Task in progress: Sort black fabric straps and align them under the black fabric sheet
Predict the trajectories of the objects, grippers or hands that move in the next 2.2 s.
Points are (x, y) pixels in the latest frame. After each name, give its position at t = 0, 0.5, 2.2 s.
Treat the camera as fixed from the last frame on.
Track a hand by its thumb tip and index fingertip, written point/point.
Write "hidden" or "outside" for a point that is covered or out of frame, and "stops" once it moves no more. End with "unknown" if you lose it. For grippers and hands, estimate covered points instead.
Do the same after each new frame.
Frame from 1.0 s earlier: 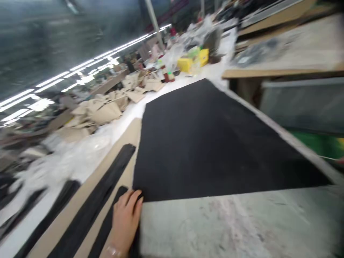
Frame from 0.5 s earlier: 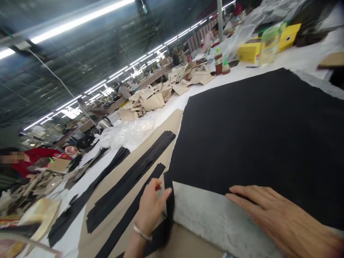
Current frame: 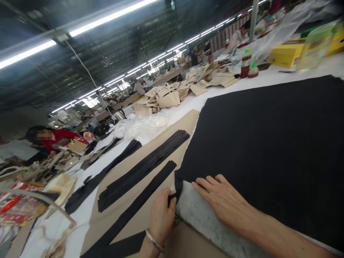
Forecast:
black fabric strap: (173, 199) (142, 223) (183, 211)
left hand: (172, 199)/(174, 201) (140, 189)/(140, 193) (171, 220)/(170, 219)
right hand: (213, 195)/(193, 185) (197, 185)/(184, 179) (183, 222)/(176, 208)

